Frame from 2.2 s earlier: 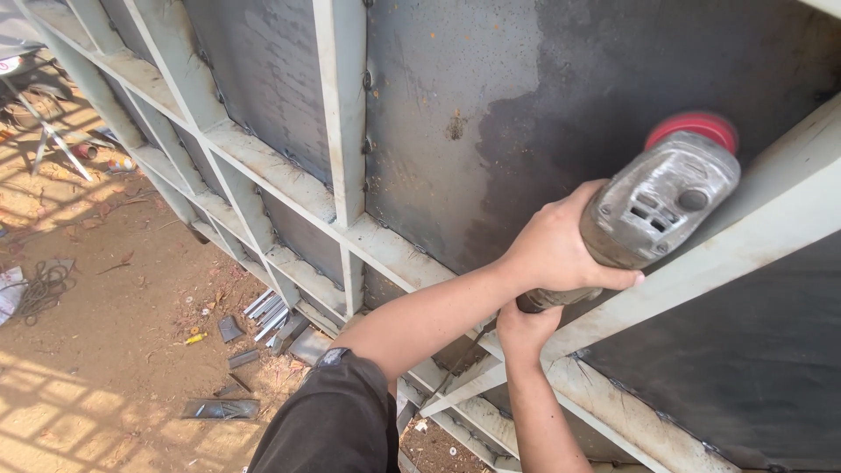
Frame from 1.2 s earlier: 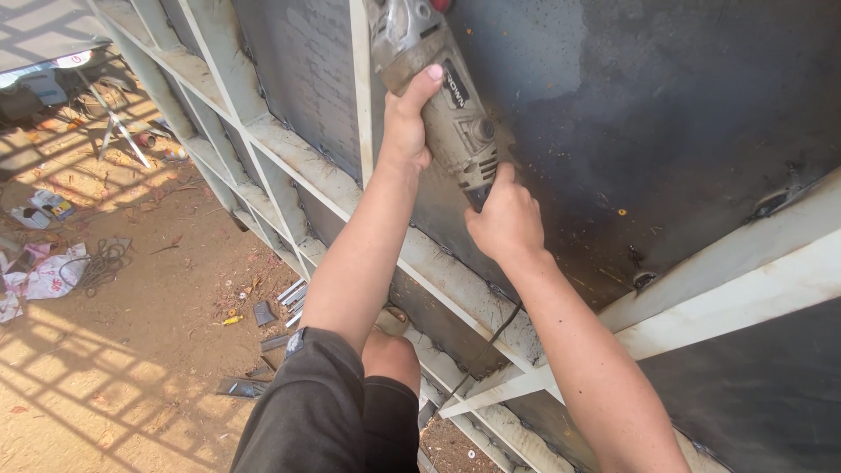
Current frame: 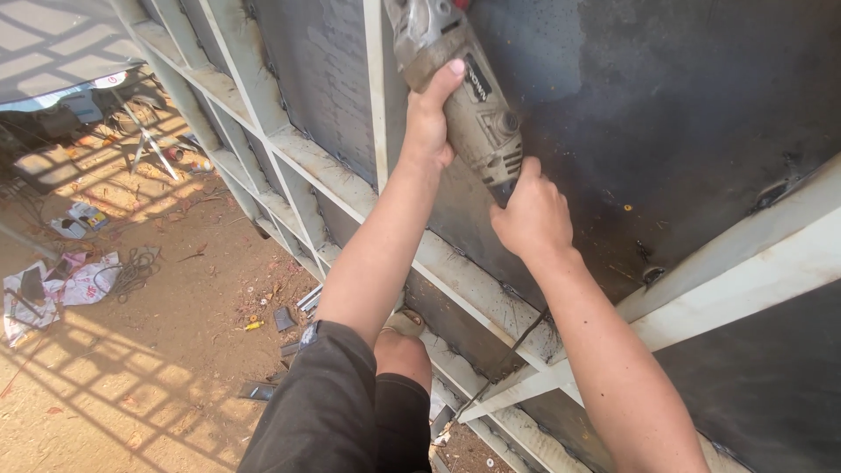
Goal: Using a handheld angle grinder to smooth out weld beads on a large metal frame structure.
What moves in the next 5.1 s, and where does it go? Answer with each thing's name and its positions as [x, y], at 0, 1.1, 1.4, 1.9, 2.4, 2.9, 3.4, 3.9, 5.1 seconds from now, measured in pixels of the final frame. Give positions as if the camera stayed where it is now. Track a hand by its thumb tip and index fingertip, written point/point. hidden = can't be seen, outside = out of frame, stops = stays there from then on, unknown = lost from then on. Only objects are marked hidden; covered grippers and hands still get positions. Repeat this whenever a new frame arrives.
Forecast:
grey angle grinder with red cup brush: [463, 85] [460, 127] [446, 226] [455, 210] [453, 212] [461, 314] [488, 374] [521, 449] [488, 223]
left hand: [460, 67]/[459, 52] [468, 122]/[465, 96] [459, 218]/[446, 199] [462, 203]/[450, 182] [451, 214]/[442, 183] [455, 345]/[470, 298] unknown
right hand: [496, 205]/[523, 181] [478, 237]/[503, 218] [466, 309]/[481, 292] [526, 311]/[557, 296] [652, 289]/[761, 304] outside outside outside [487, 320]/[511, 308]

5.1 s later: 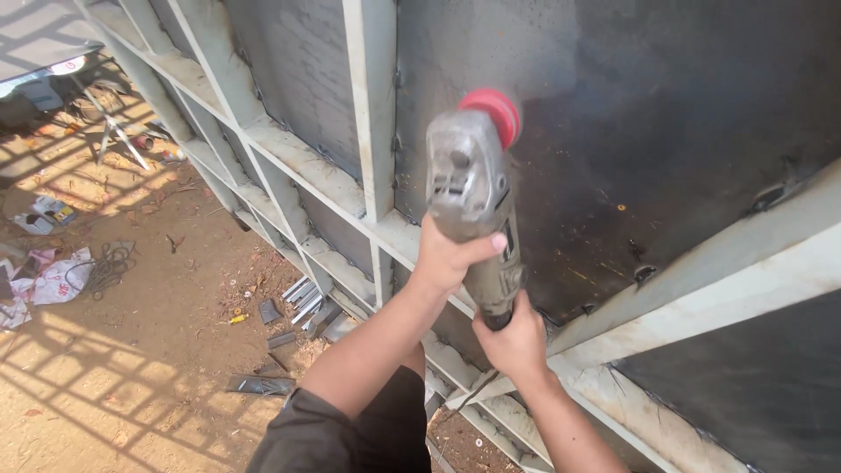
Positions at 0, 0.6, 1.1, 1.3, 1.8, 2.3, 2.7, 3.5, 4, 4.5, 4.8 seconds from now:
grey angle grinder with red cup brush: [480, 217] [464, 160] [468, 142] [458, 221] [485, 155] [483, 155] [465, 243] [472, 271] [533, 168] [500, 247] [538, 213]
left hand: [511, 236]/[483, 188] [484, 147]/[460, 136] [489, 131]/[463, 121] [476, 199]/[453, 192] [510, 144]/[483, 131] [510, 148]/[476, 129] [489, 229]/[462, 214] [494, 256]/[468, 244] [570, 172]/[527, 136] [530, 243]/[498, 217] [573, 227]/[540, 190]
right hand: [479, 314]/[502, 301] [503, 275]/[513, 254] [512, 268]/[523, 243] [501, 315]/[510, 293] [522, 278]/[537, 259] [511, 285]/[525, 266] [492, 344]/[500, 322] [493, 369]/[500, 348] [540, 308]/[553, 289] [517, 361]/[527, 343] [542, 346]/[557, 330]

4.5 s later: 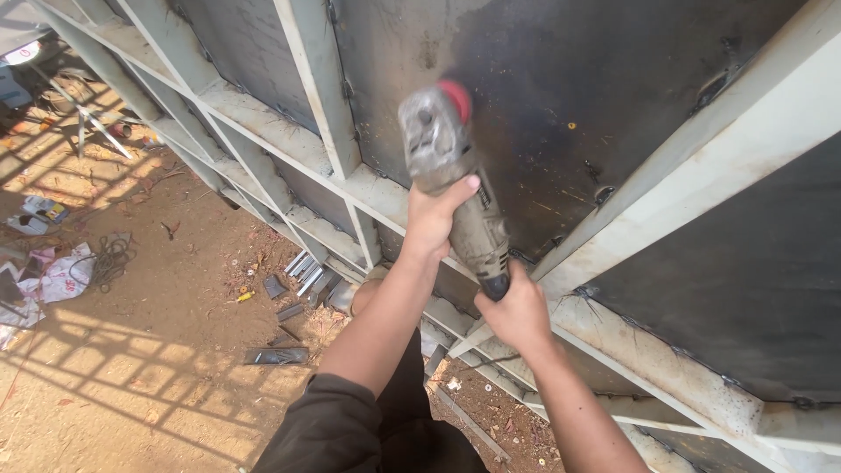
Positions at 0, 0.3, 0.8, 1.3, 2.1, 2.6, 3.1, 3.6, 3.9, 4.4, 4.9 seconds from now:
grey angle grinder with red cup brush: [460, 187] [490, 145] [464, 199] [466, 258] [475, 270] [517, 210] [513, 244] [496, 296] [537, 236] [503, 301] [545, 254]
left hand: [484, 178]/[456, 157] [518, 153]/[489, 120] [491, 194]/[465, 170] [487, 252]/[465, 231] [500, 270]/[476, 246] [547, 238]/[515, 179] [538, 269]/[508, 210] [519, 311]/[493, 273] [555, 278]/[531, 209] [514, 327]/[500, 277] [549, 294]/[537, 222]
right hand: [484, 298]/[496, 280] [506, 280]/[521, 263] [475, 308]/[488, 290] [471, 351]/[484, 335] [473, 357]/[489, 346] [483, 315]/[505, 300] [467, 333]/[485, 324] [462, 377]/[475, 369] [462, 322]/[483, 312] [440, 368]/[456, 368] [443, 318]/[450, 316]

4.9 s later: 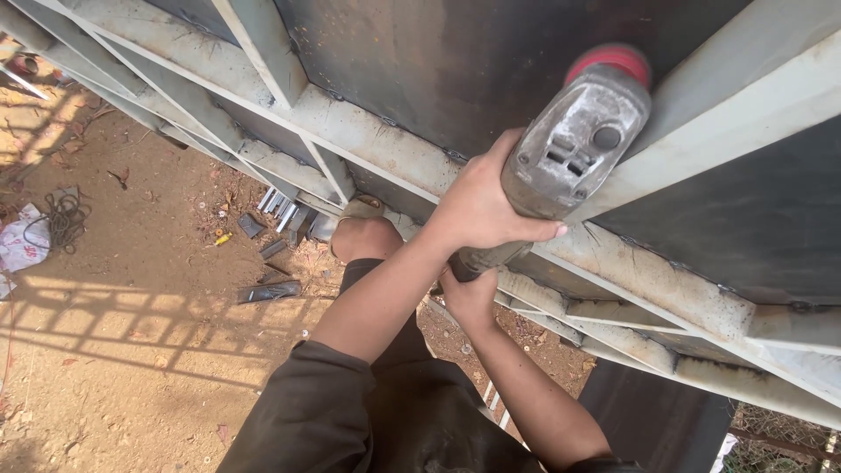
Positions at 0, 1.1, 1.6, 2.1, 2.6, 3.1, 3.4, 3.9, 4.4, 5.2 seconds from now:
grey angle grinder with red cup brush: [545, 177] [519, 200] [530, 195] [530, 196] [519, 206] [518, 197] [485, 231] [487, 210] [503, 195] [503, 190]
left hand: [555, 232]/[538, 142] [521, 245]/[507, 164] [520, 237]/[509, 156] [518, 238]/[507, 157] [513, 246]/[500, 170] [507, 239]/[504, 158] [490, 260]/[482, 201] [483, 247]/[493, 190] [486, 234]/[516, 186] [505, 206]/[517, 168]
right hand: [432, 257]/[440, 255] [417, 268]/[420, 257] [418, 254]/[422, 244] [415, 253]/[420, 245] [406, 267]/[411, 260] [409, 247]/[415, 242] [408, 282]/[414, 277] [414, 272]/[420, 268] [426, 281]/[451, 269] [420, 269]/[457, 255]

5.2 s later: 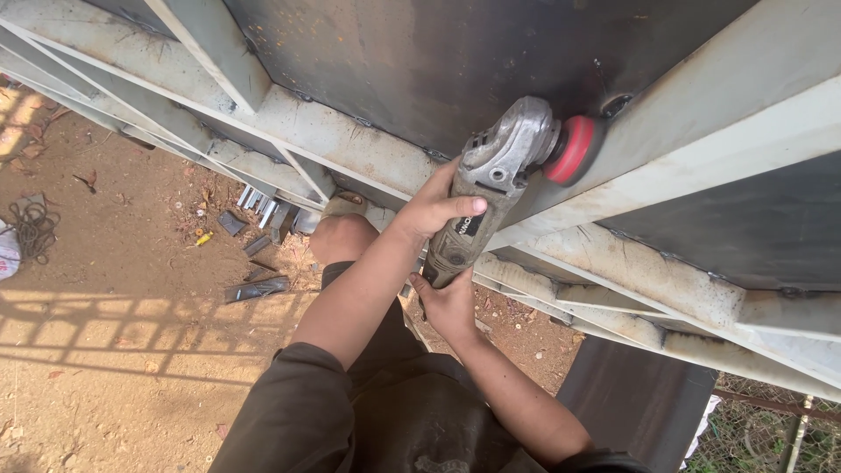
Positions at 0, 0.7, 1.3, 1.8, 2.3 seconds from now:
grey angle grinder with red cup brush: [489, 188] [475, 205] [463, 218] [463, 218] [457, 231]
left hand: [492, 209]/[502, 166] [485, 223]/[484, 186] [472, 225]/[477, 200] [470, 224]/[474, 201] [473, 226]/[467, 205]
right hand: [407, 272]/[444, 255] [405, 293]/[429, 271] [396, 297]/[425, 280] [396, 301]/[423, 281] [396, 312]/[419, 295]

